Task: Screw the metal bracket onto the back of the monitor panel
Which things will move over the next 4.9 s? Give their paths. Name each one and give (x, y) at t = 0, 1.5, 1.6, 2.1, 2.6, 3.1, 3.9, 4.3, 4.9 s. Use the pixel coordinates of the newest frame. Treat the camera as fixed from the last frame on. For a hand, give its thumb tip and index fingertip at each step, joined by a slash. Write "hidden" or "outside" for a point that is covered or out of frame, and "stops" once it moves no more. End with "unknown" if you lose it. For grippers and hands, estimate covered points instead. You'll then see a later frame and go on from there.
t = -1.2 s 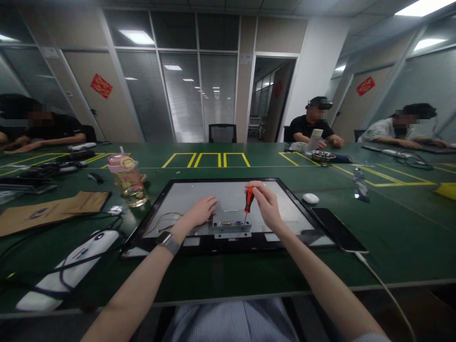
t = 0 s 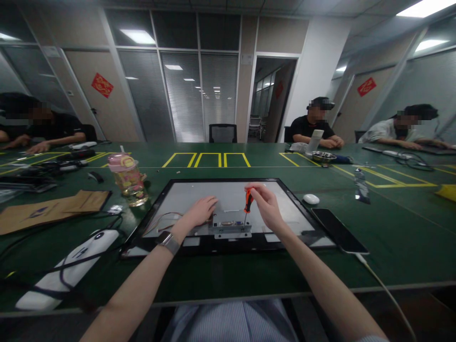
left hand: (215, 207)/(218, 201) (219, 204)/(220, 205) (215, 204)/(219, 200) (213, 205)/(214, 207) (214, 207)/(217, 206) (207, 207)/(209, 207) stops

